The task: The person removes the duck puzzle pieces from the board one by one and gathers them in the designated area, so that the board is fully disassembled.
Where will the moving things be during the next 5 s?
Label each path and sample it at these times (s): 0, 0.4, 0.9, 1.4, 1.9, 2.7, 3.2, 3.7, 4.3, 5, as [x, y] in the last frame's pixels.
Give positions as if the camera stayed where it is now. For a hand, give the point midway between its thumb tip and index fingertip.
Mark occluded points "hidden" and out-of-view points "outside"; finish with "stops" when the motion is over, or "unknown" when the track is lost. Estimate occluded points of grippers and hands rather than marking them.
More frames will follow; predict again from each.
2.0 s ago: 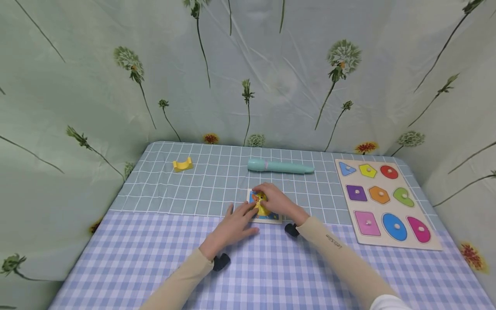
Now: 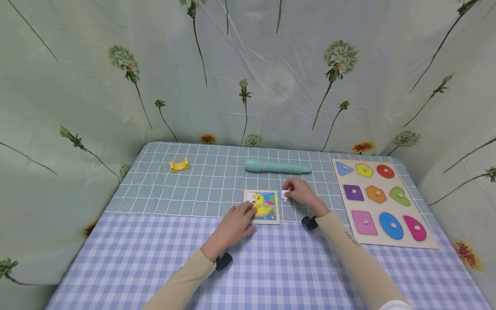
duck puzzle piece, yellow head: [262, 198] [262, 198] [262, 198] [260, 197] [260, 197] [298, 193] [296, 195] hidden hidden [297, 196]
duck puzzle piece, blue and green corner: [271, 198] [271, 198] [271, 198] [271, 198] [271, 198] [271, 198] [271, 198] [271, 198] [270, 199] [293, 189]
left hand: [254, 220] [255, 219] [261, 218] [261, 218] [261, 218] [261, 218] [264, 217] stops
right hand: [283, 193] [282, 193] [258, 197] [257, 199] [259, 193] [299, 190] [296, 193] [276, 195] [268, 201] [291, 187]

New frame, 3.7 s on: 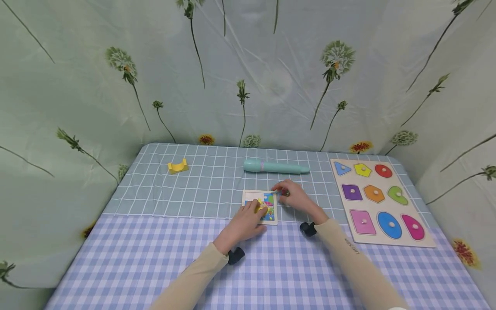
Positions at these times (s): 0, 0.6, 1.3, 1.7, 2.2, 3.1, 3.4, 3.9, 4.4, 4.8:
duck puzzle piece, blue and green corner: [269, 198] [268, 200] [292, 189] [310, 197] stops
duck puzzle piece, pink with yellow tail: [270, 207] [270, 207] [270, 207] [270, 207] [270, 207] [270, 207] [270, 206] [271, 206] [306, 206] [309, 209]
right hand: [274, 195] [266, 201] [290, 187] [308, 193] [308, 195] [271, 204] [270, 204] [270, 202] [306, 203] [310, 207]

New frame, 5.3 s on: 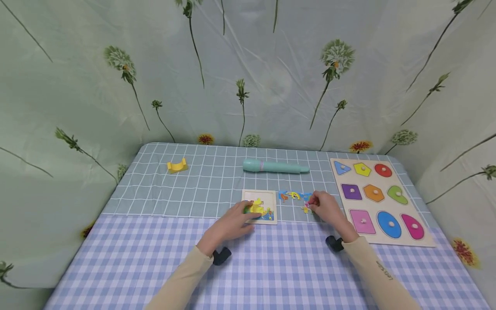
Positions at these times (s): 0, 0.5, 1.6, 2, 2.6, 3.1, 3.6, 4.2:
duck puzzle piece, yellow body: [259, 206] [259, 206] [267, 204] [296, 208] stops
right hand: [309, 206] [271, 205] [268, 197] [296, 201] [296, 202] [289, 202] [252, 205] [249, 204]

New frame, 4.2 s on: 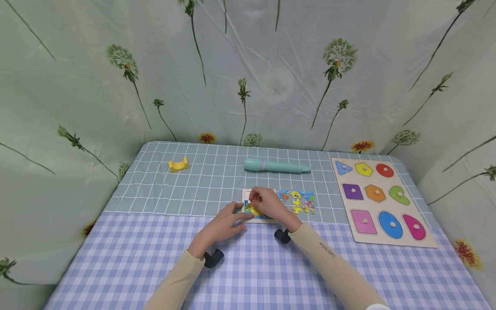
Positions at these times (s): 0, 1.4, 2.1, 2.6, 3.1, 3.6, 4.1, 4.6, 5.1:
duck puzzle piece, blue and yellow edge: [250, 205] [286, 206] stops
duck puzzle piece, blue water corner: [270, 215] [270, 215] [270, 215] [270, 215] [269, 214] [296, 210] [313, 222] [312, 221] hidden
left hand: [247, 222] [247, 222] [258, 223] [258, 223] [258, 224] [257, 224] [258, 223] [256, 223] [252, 225]
right hand: [250, 203] [284, 203] [283, 205] [272, 210] [267, 214] [298, 207] [314, 218] [311, 219] [283, 208]

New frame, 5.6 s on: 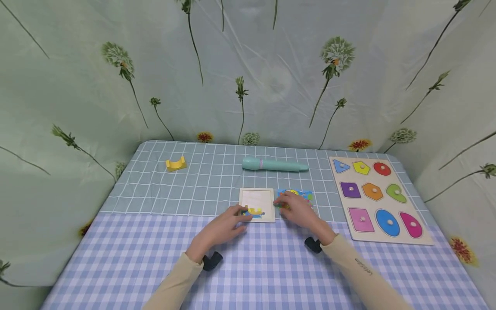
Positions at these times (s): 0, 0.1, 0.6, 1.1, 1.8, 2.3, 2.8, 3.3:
duck puzzle piece, yellow belly and water: [257, 214] [257, 214] [256, 213] [269, 211] [295, 216] stops
left hand: [247, 224] [247, 224] [246, 225] [246, 225] [246, 225] [239, 226] stops
right hand: [274, 209] [268, 209] [256, 213] [270, 208] [297, 217] [294, 217] [253, 210] [245, 210]

